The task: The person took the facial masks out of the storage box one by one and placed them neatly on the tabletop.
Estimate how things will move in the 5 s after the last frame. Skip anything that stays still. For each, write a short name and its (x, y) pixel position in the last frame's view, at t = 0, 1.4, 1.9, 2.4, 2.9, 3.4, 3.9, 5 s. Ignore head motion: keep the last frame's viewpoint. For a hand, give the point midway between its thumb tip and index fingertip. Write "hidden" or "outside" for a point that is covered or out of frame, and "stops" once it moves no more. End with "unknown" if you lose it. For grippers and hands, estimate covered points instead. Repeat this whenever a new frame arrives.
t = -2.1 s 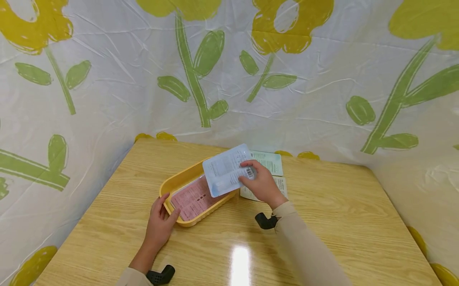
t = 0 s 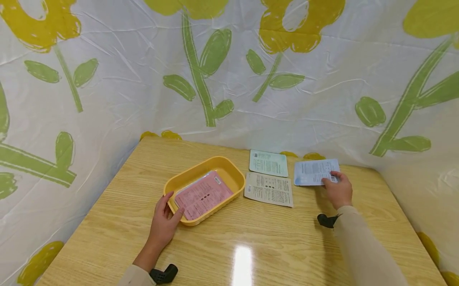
light blue facial mask packet: (317, 172) (308, 167) stops
right hand: (335, 175) (328, 175) (326, 175) (329, 175) (315, 167) (279, 164) (245, 170) (223, 183)

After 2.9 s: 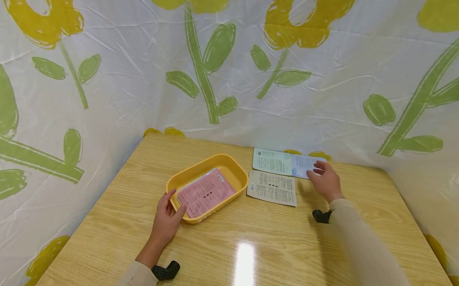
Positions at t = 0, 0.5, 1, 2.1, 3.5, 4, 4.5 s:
pink facial mask packet: (206, 193) (206, 193) (206, 193) (206, 193) (202, 192) (202, 190) (209, 182)
right hand: (320, 166) (282, 163) (249, 169) (226, 181) (223, 183) (224, 180) (233, 174)

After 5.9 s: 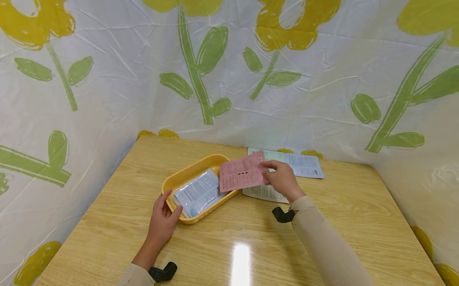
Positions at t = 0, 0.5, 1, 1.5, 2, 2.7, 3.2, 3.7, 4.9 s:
pink facial mask packet: (242, 172) (257, 167) (284, 168) (308, 176) (321, 189) (316, 193) stops
right hand: (269, 168) (285, 165) (313, 168) (335, 175) (348, 189) (345, 195) (341, 195) (340, 194) (330, 181)

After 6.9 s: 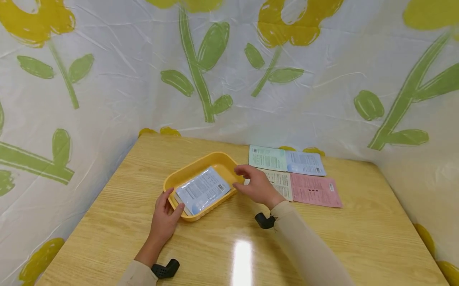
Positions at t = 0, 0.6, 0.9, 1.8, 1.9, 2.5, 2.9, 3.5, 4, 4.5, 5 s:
right hand: (242, 177) (231, 176) (228, 178) (227, 180) (227, 180) (225, 181) (225, 180) (224, 182) (221, 182) (217, 181) (213, 189)

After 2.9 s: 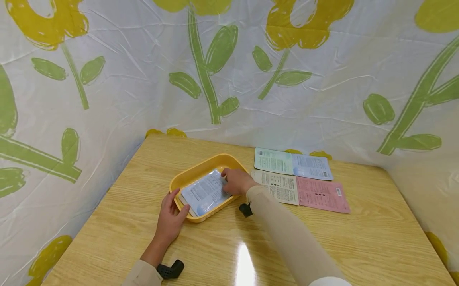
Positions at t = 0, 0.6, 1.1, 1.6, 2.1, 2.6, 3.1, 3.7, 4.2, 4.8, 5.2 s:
light blue facial mask packet: (207, 192) (206, 193) (203, 194) (203, 193) (202, 194) (202, 193) (207, 188) (233, 179) (249, 181) (270, 194) (275, 204)
right hand: (231, 182) (229, 184) (226, 184) (222, 183) (218, 191) (217, 192) (224, 186) (251, 181) (267, 183) (289, 199) (296, 208)

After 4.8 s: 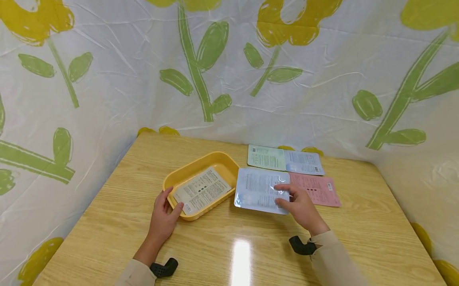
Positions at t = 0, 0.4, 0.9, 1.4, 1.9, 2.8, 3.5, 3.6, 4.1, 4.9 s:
light blue facial mask packet: (263, 191) (268, 200) (266, 212) stops
right hand: (281, 195) (288, 204) (285, 213) (285, 216) (286, 214) (287, 214) (291, 209) (290, 206) (281, 199) (242, 179)

